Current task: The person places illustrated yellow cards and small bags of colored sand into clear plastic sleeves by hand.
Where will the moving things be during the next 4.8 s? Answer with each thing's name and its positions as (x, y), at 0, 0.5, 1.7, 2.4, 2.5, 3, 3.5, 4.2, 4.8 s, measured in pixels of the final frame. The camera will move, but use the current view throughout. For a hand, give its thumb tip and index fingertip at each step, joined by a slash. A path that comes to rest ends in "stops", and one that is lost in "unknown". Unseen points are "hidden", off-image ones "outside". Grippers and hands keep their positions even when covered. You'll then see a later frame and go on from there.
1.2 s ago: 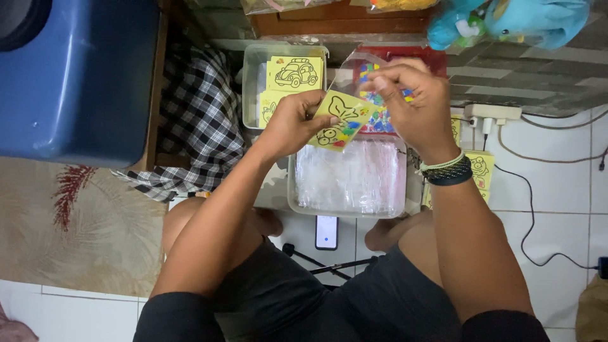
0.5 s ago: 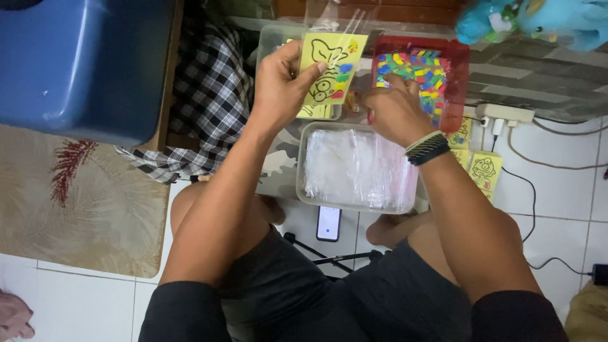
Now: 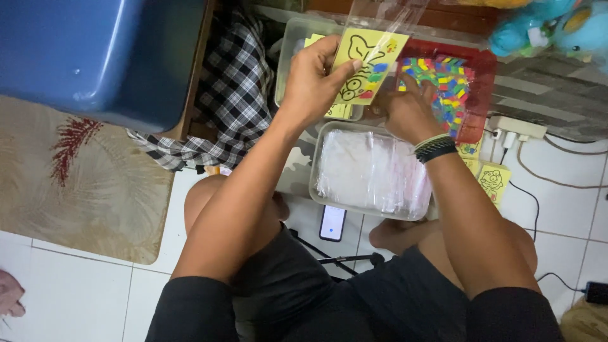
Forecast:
yellow fish card with colored sand in clear sleeve: (367, 66) (369, 64) (410, 119) (408, 119) (400, 116) (406, 110) (402, 108) (411, 110) (404, 104)
thin wooden stick: hidden (421, 75) (457, 96) hidden hidden hidden hidden hidden hidden
left hand: (354, 65)/(357, 53) (358, 63)/(359, 53) (391, 120)/(390, 115) (391, 119)/(397, 107) (391, 117)/(397, 106) (402, 110)/(392, 110) (408, 82)/(414, 74) (400, 97)/(404, 27) (396, 85)/(411, 69)
right hand: (386, 116)/(377, 113) (427, 74)/(433, 44) (464, 92)/(469, 77) (461, 84)/(442, 91) (476, 79)/(470, 67) (441, 89)/(438, 91) (431, 91)/(428, 96) (455, 83)/(438, 98) (444, 91)/(467, 52)

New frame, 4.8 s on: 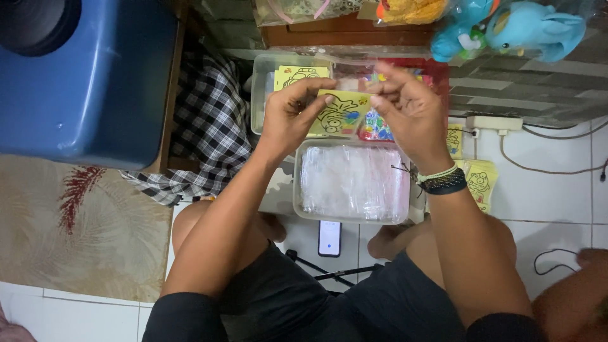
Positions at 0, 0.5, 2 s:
yellow fish card with colored sand in clear sleeve: (341, 114) (339, 115) (366, 114)
left hand: (331, 99)/(338, 84) (330, 100)/(333, 88) (343, 113)/(340, 106)
right hand: (371, 98)/(381, 63) (362, 104)/(365, 95) (392, 107)/(396, 104)

